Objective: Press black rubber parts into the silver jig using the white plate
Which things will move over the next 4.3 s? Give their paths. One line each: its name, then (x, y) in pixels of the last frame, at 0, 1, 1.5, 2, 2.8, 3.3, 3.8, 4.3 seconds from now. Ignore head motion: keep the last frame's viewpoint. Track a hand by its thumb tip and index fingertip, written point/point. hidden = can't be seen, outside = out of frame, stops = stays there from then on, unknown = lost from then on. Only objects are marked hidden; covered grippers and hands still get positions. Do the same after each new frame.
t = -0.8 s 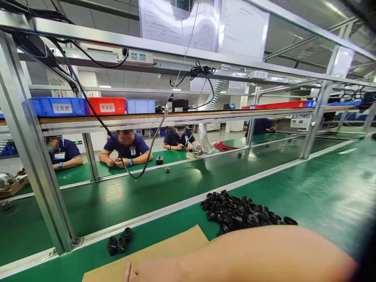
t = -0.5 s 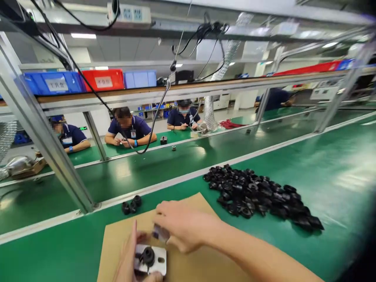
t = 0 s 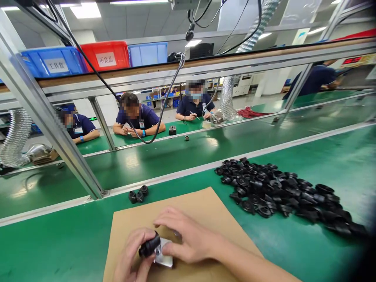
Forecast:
silver slotted jig: (161, 253) (157, 250) (164, 252) (171, 253) (163, 238) (163, 242) (162, 244) (159, 242)
white square plate: (173, 223) (181, 224) stops
black rubber part: (149, 246) (187, 176) hidden hidden hidden hidden hidden hidden
black rubber part: (145, 190) (145, 190) (145, 190) (145, 190) (159, 193) (170, 224) (163, 231) (161, 231)
left hand: (149, 251)/(150, 234) (156, 248)/(153, 223) unknown
right hand: (163, 256)/(154, 229) (186, 179)/(186, 171) (273, 214)/(268, 200) (230, 223)/(224, 215) (161, 183)/(161, 175) (166, 207)/(163, 197) (161, 213)/(155, 204) (155, 220)/(155, 218)

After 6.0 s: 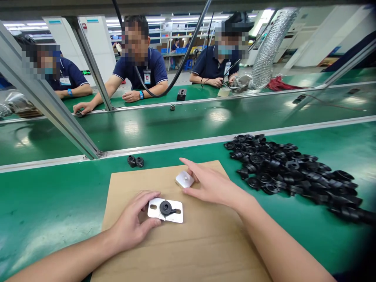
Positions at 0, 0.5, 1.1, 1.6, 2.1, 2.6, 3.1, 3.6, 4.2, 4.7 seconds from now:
white square plate: (185, 179) (186, 173) (169, 204) (166, 207) stops
left hand: (160, 217)/(161, 194) (155, 212)/(159, 192) (158, 214)/(157, 189) (157, 214)/(156, 188) (158, 214)/(150, 181) stops
right hand: (188, 188)/(181, 159) (181, 178)/(190, 153) (174, 215)/(162, 179) (171, 218)/(156, 200) (173, 222)/(150, 205) (172, 222)/(154, 190) (170, 230)/(156, 184) (169, 224)/(151, 188) (164, 224)/(152, 184) (176, 219)/(153, 187)

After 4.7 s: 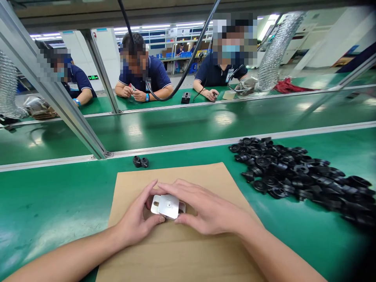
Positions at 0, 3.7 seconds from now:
right hand: (179, 218)/(157, 185) (166, 205)/(178, 202)

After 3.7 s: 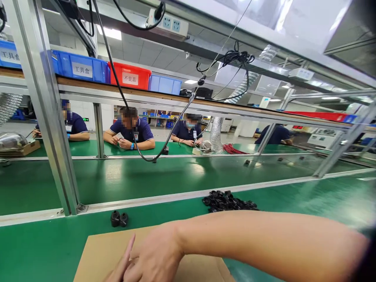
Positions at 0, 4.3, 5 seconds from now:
black rubber part: (124, 220) (124, 220) (140, 223)
right hand: (141, 281)/(155, 275) (200, 255)/(191, 247) (144, 210)/(143, 204)

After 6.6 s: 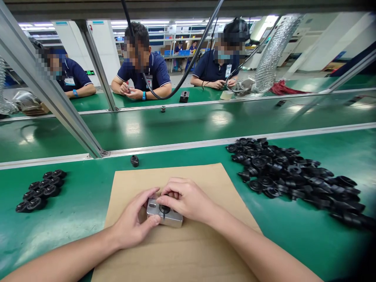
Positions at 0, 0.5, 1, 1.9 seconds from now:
silver slotted jig: (164, 213) (163, 212) (165, 212) (161, 205)
white square plate: (185, 193) (185, 193) (185, 193) (177, 181)
right hand: (157, 199)/(161, 200) (168, 208)/(158, 198) (185, 213)/(168, 181) (176, 191)/(170, 165)

